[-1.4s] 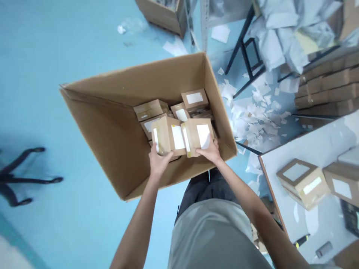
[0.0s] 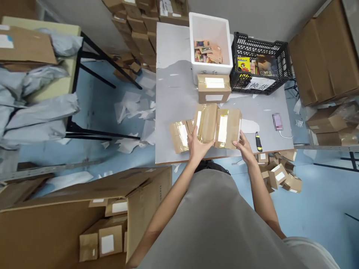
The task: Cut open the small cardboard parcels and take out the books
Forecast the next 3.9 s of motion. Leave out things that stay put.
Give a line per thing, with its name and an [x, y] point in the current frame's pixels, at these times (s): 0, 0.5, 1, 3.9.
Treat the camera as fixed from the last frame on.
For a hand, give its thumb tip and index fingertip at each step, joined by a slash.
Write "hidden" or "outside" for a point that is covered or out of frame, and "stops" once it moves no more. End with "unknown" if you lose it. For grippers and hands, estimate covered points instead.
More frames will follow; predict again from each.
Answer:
small taped parcel with narrow label: [205, 123] [218, 120] [214, 126] [209, 115]
small taped parcel with white label: [228, 129] [236, 122] [229, 125] [225, 114]
left hand: [212, 141]/[197, 126] [226, 135]/[210, 123] [223, 141]/[211, 132] [198, 88]/[192, 79]
right hand: [232, 141]/[237, 128] [242, 128]/[240, 123] [236, 131]/[231, 125] [224, 81]/[224, 81]

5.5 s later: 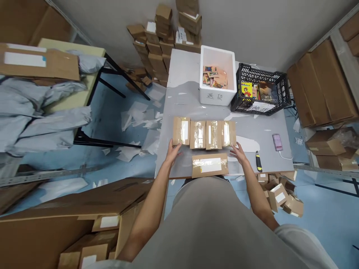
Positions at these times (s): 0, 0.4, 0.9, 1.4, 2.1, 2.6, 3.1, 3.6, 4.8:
long cardboard parcel with white labels: [210, 165] [210, 165] [210, 165] [210, 165] [210, 152] [208, 149] [208, 146] [211, 154] [212, 152]
small taped parcel with narrow label: [214, 134] [213, 134] [211, 116] stops
small taped parcel with white label: [228, 134] [227, 133] [226, 112] stops
small taped parcel with wide label: [181, 131] [180, 131] [179, 115] [182, 113] stops
small parcel covered in clear tape: [197, 134] [196, 134] [195, 118] [198, 116] stops
right hand: [231, 145]/[236, 142] [225, 142]/[228, 141] [224, 123]/[228, 121] [228, 133]/[230, 133] [229, 151]/[223, 154] [227, 154]/[223, 155] [226, 153]/[223, 154] [233, 151]/[227, 150] unknown

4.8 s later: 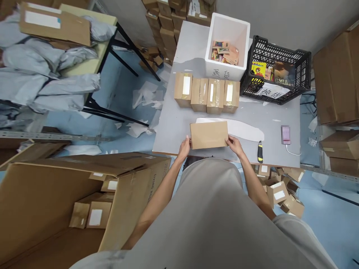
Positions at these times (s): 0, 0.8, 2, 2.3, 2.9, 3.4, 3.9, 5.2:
long cardboard parcel with white labels: [209, 134] [208, 132] [207, 136] [207, 137] [205, 141] [210, 137] [218, 136] [219, 133]
left hand: [187, 134]/[195, 139] [185, 136]/[192, 139] [187, 136]/[190, 138] [185, 138]/[191, 139] [185, 136]/[188, 144] [191, 137]/[193, 138] [210, 141]/[206, 135] [207, 134]/[206, 130]

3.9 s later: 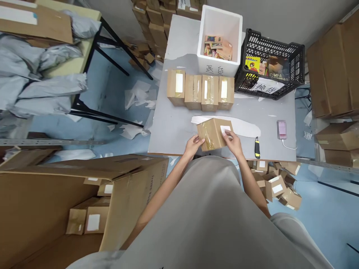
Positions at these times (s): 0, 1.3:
left hand: [206, 139]/[202, 133] [203, 132]/[202, 129]
right hand: [224, 134]/[224, 131] [225, 135]/[231, 127]

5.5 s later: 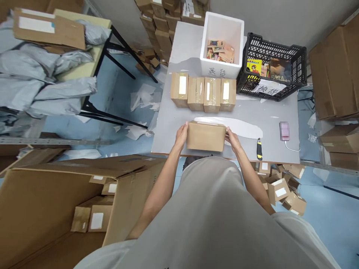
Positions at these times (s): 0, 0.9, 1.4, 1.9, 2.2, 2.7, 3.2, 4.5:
small taped parcel with narrow label: [212, 94] [212, 94] [212, 94] [203, 91] [200, 91] stops
small taped parcel with white label: [228, 94] [228, 94] [228, 94] [220, 92] [217, 88] stops
small taped parcel with wide label: [179, 88] [179, 88] [179, 88] [170, 83] [168, 93] stops
small parcel covered in clear tape: [196, 93] [196, 93] [196, 93] [187, 89] [184, 92] stops
black and yellow utility knife: [259, 149] [259, 149] [259, 149] [259, 149] [259, 149] [258, 146] hidden [199, 139]
right hand: [227, 127]/[222, 133] [226, 135]/[226, 135] [228, 104]/[235, 105] [217, 103]/[222, 101] [220, 106]/[225, 104] [256, 143]/[263, 142] unknown

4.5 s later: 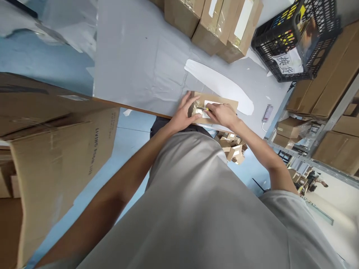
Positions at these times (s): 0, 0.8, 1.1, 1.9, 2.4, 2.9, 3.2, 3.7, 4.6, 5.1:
long cardboard parcel with white labels: [213, 109] [213, 110] [214, 111] [225, 111] [227, 110] [223, 111] [212, 109] [211, 102] [215, 103] [216, 102]
black and yellow utility knife: [213, 111] [220, 110] [243, 115] [253, 116] [255, 116] [252, 119] [241, 120] [246, 113] [212, 108] [209, 107]
left hand: [201, 117]/[198, 97] [204, 117]/[200, 100] [201, 116]/[198, 98] [201, 100]/[192, 96] [202, 99]/[192, 95] [191, 96]/[181, 93] [176, 92]/[166, 92] unknown
right hand: [204, 111]/[208, 110] [208, 110]/[205, 110] [229, 114]/[226, 115] [235, 113]/[229, 113] [238, 113]/[233, 113] [238, 109]/[235, 115] [225, 108]/[221, 113] [230, 104]/[226, 109] [200, 107]/[197, 101] [197, 108]/[196, 100]

